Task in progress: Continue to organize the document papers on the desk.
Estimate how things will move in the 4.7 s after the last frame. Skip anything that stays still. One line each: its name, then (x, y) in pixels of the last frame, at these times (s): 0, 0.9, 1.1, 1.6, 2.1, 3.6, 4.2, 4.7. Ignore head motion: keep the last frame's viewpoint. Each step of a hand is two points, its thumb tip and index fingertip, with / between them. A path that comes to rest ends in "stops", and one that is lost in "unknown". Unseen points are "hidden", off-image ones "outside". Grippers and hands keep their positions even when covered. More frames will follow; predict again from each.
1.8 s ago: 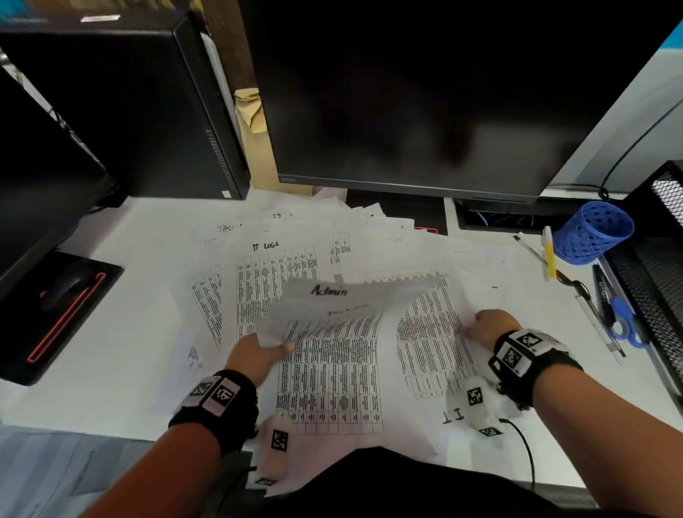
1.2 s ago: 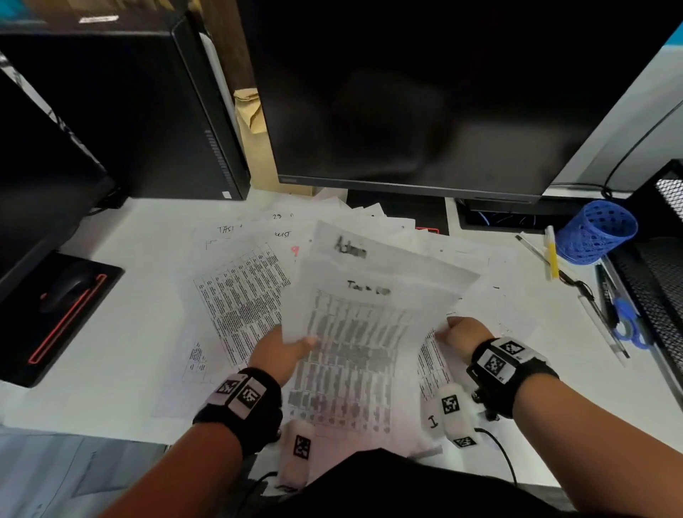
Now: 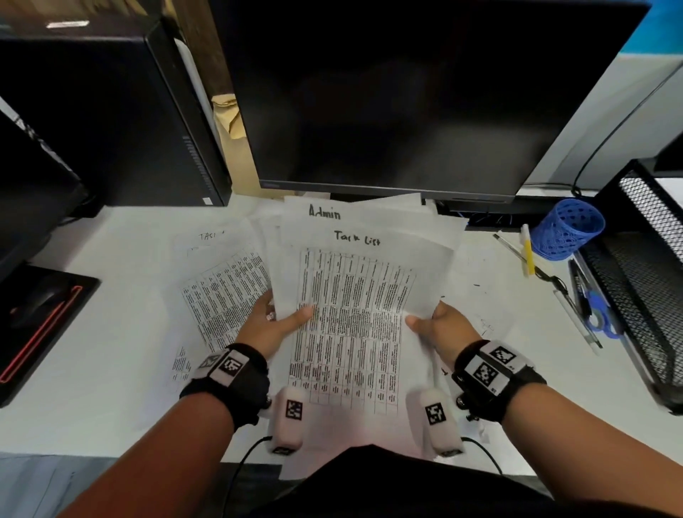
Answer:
paper stack headed Task List: (355, 320) (395, 330) (379, 335) (394, 326) (385, 331) (364, 195) (360, 230) (364, 219)
printed sheet marked IT: (224, 304) (274, 313) (275, 315) (239, 335) (250, 331) hidden hidden hidden
left hand: (313, 305)/(277, 285) (255, 344)/(204, 332) (264, 346)/(217, 337) (205, 372)/(162, 356) (198, 339)/(191, 334) (294, 245)/(282, 213) (296, 252)/(294, 228) (304, 251)/(287, 222)
right hand: (407, 320)/(407, 303) (451, 330)/(460, 335) (438, 332)/(444, 336) (439, 335)/(446, 335) (435, 338)/(441, 340) (414, 238)/(429, 200) (440, 172)/(444, 119) (430, 235)/(435, 202)

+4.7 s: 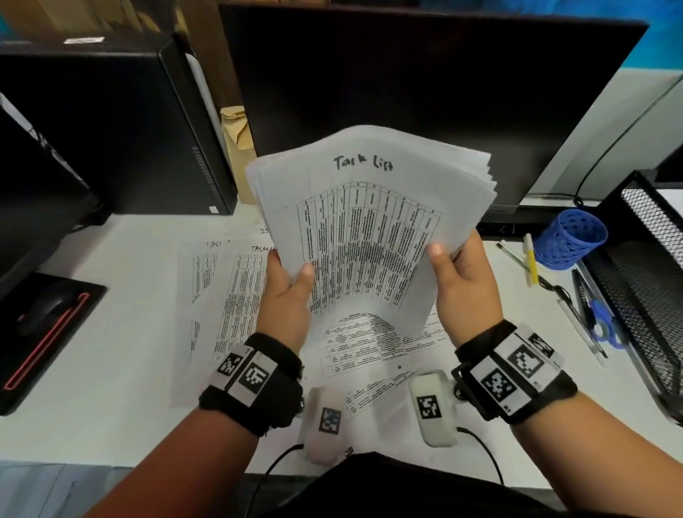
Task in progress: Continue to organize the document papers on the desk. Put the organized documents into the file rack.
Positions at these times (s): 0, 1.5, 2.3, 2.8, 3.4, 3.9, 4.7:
paper stack headed Task List: (370, 230) hidden hidden hidden outside stops
paper stack headed ADMIN: (374, 347) (374, 347) (374, 347) (374, 347) (374, 347) (384, 331) (396, 326)
printed sheets headed TASKLIST: (243, 299) (243, 299) (243, 299) (243, 299) (243, 299) (243, 299) (277, 310)

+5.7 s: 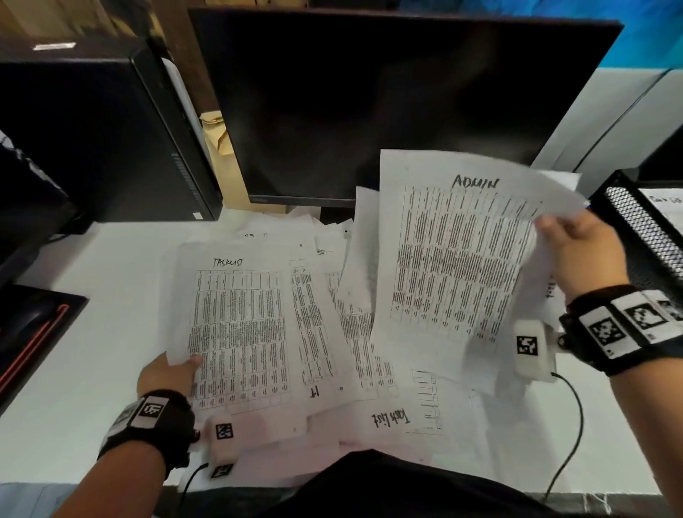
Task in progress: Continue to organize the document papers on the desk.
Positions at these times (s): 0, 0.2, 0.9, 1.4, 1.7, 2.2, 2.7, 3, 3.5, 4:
paper stack headed ADMIN: (464, 265) (476, 209) (438, 205) (414, 203) (406, 274) (354, 342) (358, 351) (381, 335) (411, 309) (393, 298)
printed sheets headed TASKLIST: (239, 340) (236, 338) (293, 343) (290, 379) (269, 375) (255, 317) (262, 308) hidden hidden hidden
left hand: (200, 353)/(190, 364) (197, 358)/(187, 364) (257, 369)/(243, 362) (255, 369)/(243, 368) (251, 374)/(241, 368) (234, 341)/(203, 320) (258, 328)/(251, 329) (216, 314)/(215, 314) (185, 280)/(193, 277) (220, 327)/(218, 315)
right hand: (543, 216)/(534, 212) (584, 160)/(569, 152) unknown

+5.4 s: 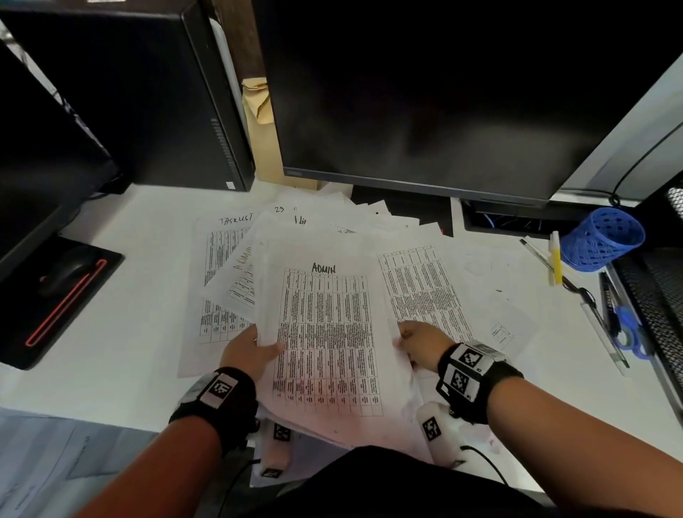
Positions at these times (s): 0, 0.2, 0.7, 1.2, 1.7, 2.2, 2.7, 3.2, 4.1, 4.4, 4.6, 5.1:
paper stack headed ADMIN: (329, 340) (321, 338) (318, 339) (273, 303) (321, 256) (355, 322) (348, 249) (378, 200) (377, 212) (380, 208) (373, 214) (376, 218)
left hand: (283, 341)/(277, 338) (275, 339)/(271, 338) (275, 346)/(273, 336) (230, 321)/(229, 307) (264, 268)/(268, 262) (307, 317)/(299, 303) (293, 272)/(291, 241) (311, 243)/(296, 214) (329, 221)/(301, 185) (323, 211)/(315, 190) (320, 206)/(309, 188) (317, 214)/(305, 193)
right hand: (396, 341)/(392, 343) (434, 315)/(434, 297) (469, 294)/(479, 299) (521, 271)/(513, 272) (464, 265)/(451, 270) (434, 310)/(426, 314) (441, 273)/(433, 266) (442, 240)/(449, 213) (498, 109)/(482, 117) (516, 103)/(519, 72) (439, 161)/(460, 103) (450, 213)/(453, 189)

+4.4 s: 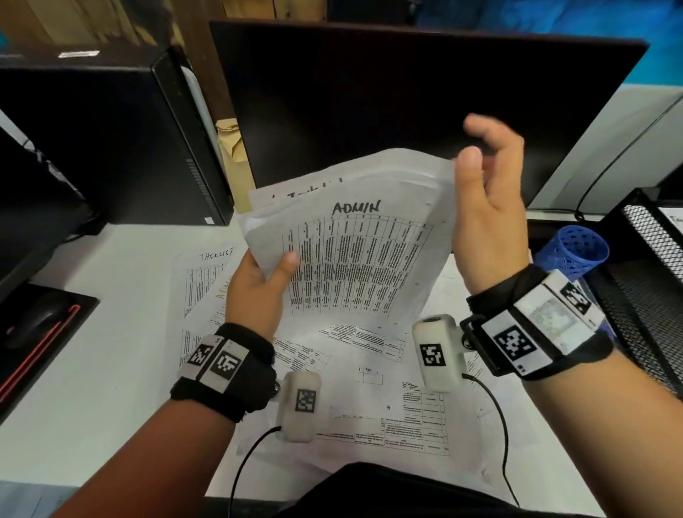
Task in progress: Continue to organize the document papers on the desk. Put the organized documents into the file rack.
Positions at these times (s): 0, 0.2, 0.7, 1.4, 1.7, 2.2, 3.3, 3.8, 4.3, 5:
paper stack headed ADMIN: (350, 248) (344, 253) (348, 255) (363, 246) (371, 252) (364, 253) (377, 249) (403, 272) hidden hidden
left hand: (296, 251)/(287, 231) (293, 247)/(282, 228) (290, 255)/(277, 235) (291, 245)/(283, 212) (313, 261)/(285, 230) (316, 260)/(307, 254) (318, 274)/(313, 262) (349, 286)/(350, 280) unknown
right hand: (465, 151)/(466, 122) (402, 202)/(417, 148) (419, 247)/(421, 222) (428, 240)/(426, 221) (422, 243)/(456, 202) (431, 196)/(459, 149) (429, 297)/(430, 282) (475, 325)/(465, 312) unknown

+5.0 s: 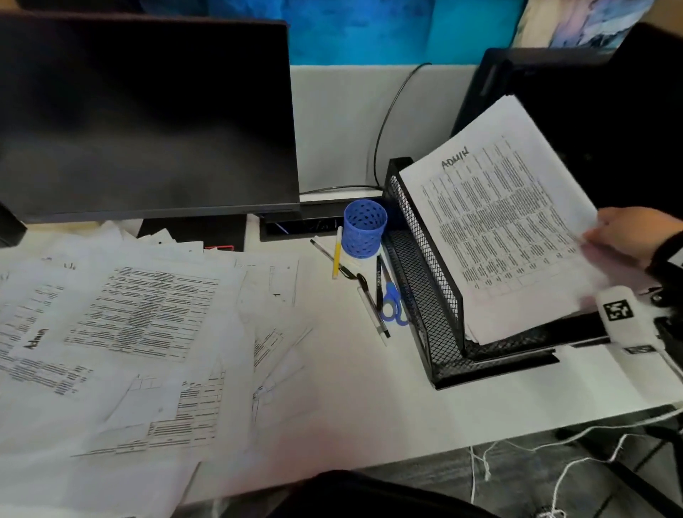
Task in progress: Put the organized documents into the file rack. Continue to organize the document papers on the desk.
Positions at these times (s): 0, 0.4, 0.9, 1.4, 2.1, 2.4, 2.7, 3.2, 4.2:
printed sheet marked Admin: (139, 315) (139, 315) (139, 315) (139, 315) (118, 324) (102, 361) (108, 363) (133, 347) (71, 352)

